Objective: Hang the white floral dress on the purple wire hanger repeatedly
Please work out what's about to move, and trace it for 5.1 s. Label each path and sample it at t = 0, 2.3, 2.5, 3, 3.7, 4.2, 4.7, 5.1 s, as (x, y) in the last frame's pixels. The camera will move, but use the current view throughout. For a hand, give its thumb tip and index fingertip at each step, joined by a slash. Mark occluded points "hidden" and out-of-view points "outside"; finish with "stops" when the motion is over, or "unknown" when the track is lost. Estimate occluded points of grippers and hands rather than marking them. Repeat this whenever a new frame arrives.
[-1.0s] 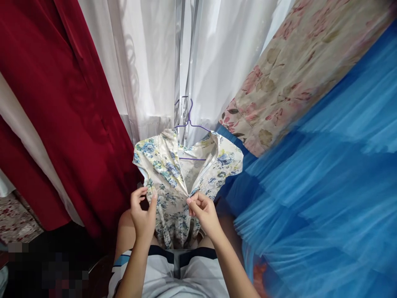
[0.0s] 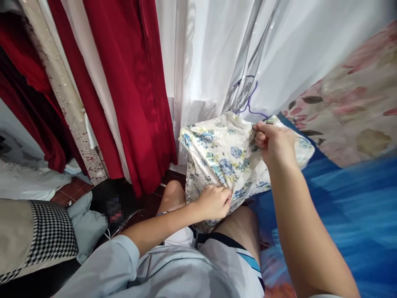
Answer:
white floral dress: (231, 161) (260, 179) (231, 209) (245, 225) (209, 168) (209, 161) (214, 172) (225, 171)
left hand: (229, 199)/(230, 199) (253, 183)/(250, 187) (268, 210)/(268, 201) (220, 223)/(218, 218) (184, 139)/(185, 139) (189, 121)/(191, 123) (208, 120)/(214, 116) (208, 124)/(213, 120)

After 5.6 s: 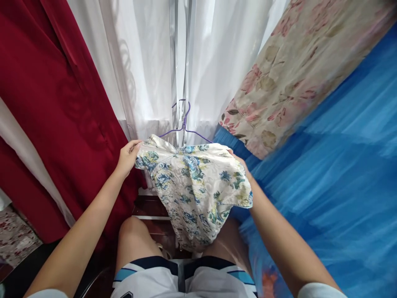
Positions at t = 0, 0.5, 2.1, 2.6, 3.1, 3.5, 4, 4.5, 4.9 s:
white floral dress: (194, 186) (185, 184) hidden (175, 196) (174, 186) (177, 175) (173, 176) (166, 178) (178, 178)
left hand: (141, 146)/(143, 143) (136, 155)/(136, 146) unknown
right hand: (224, 150)/(214, 156) (224, 148)/(214, 150) (217, 208)/(215, 209) (191, 210)/(191, 213) (193, 197)/(197, 206) (189, 192)/(192, 202) (184, 196)/(185, 210) (183, 174)/(184, 183) (190, 141)/(189, 146)

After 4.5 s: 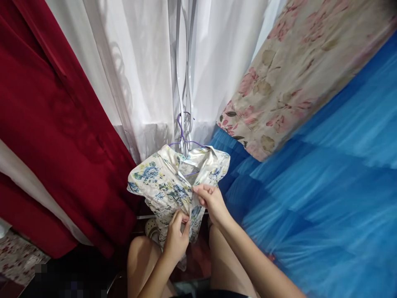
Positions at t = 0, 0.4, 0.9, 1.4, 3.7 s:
white floral dress: (177, 190) (190, 191) (191, 195) (192, 182) (194, 190)
left hand: (188, 222)/(190, 225) (196, 221)/(197, 222) (190, 158)/(190, 164) (130, 161)/(132, 170) (149, 156)/(147, 159)
right hand: (194, 188)/(196, 196) (201, 158)/(200, 162) (190, 168)/(195, 173) (187, 200)/(192, 204) (233, 160)/(217, 166)

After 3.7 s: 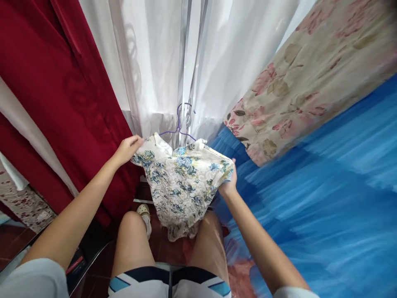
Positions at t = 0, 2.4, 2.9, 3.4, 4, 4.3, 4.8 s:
white floral dress: (183, 180) (174, 188) (175, 179) (181, 177) (178, 182) (178, 180) (186, 175)
left hand: (146, 142)/(144, 145) (142, 187)/(142, 182) unknown
right hand: (226, 158)/(210, 162) (231, 169)/(232, 163) (180, 197)/(180, 208) (184, 202)/(185, 204) (185, 206)/(188, 215) (181, 208)/(182, 213) (187, 206)/(187, 213)

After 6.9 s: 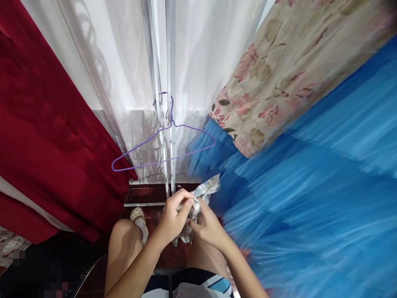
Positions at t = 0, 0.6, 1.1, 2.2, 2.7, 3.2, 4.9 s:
white floral dress: (195, 207) (170, 228) (151, 196) (171, 190) (186, 187) (174, 191) hidden
purple wire hanger: (169, 138) (169, 138) (169, 138) (175, 129) (168, 135) (156, 136) (156, 136)
left hand: (190, 199)/(193, 203) (145, 219)/(143, 219) (123, 154)/(128, 149) (139, 167)/(129, 171) (142, 144)/(142, 139) (123, 150)/(124, 143) unknown
right hand: (191, 218)/(188, 206) (190, 197)/(193, 201) (195, 176)/(200, 150) (203, 147)/(205, 129) (220, 156)/(214, 160) unknown

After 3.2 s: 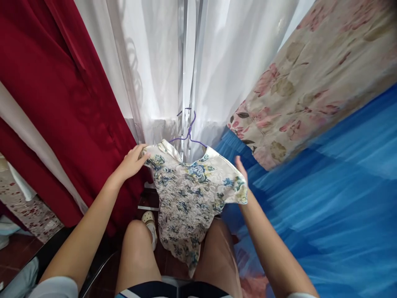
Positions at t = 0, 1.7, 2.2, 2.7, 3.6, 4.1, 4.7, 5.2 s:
white floral dress: (191, 195) hidden (164, 188) (175, 179) (170, 188) (173, 175) (191, 208) (219, 233)

